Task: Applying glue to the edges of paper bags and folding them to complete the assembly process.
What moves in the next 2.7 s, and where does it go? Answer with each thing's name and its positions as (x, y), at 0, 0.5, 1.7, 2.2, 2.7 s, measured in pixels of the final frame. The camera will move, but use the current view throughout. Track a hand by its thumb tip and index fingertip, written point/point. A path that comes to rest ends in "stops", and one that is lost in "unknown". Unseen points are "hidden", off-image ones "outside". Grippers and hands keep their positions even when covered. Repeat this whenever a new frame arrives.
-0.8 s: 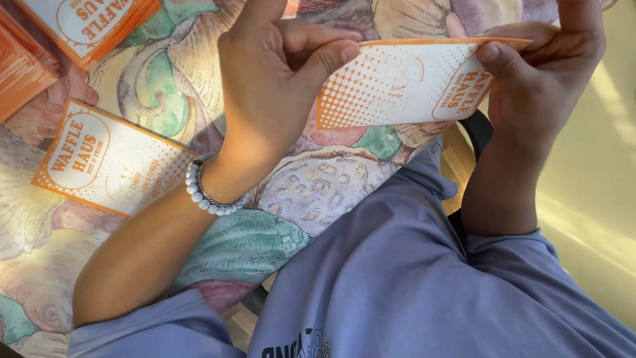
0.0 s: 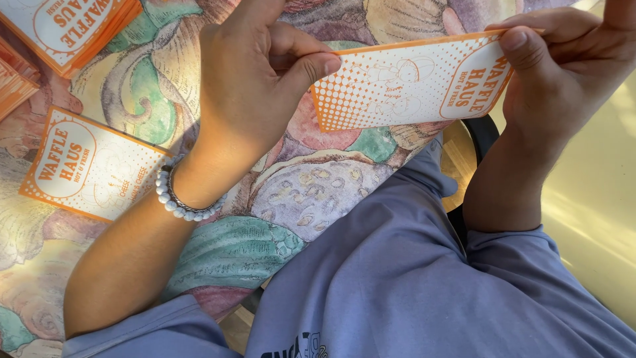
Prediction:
orange and white Waffle Haus paper bag: (415, 82) (409, 77) (404, 74) (402, 64) (400, 72)
left hand: (336, 57)/(314, 26) (334, 55)/(307, 28) (337, 120)/(375, 62) (340, 128)/(379, 72) (324, 135)/(375, 73)
right hand: (507, 25)/outside (503, 12)/outside outside/(459, 20) (381, 73)/(358, 53) (456, 30)/(409, 6)

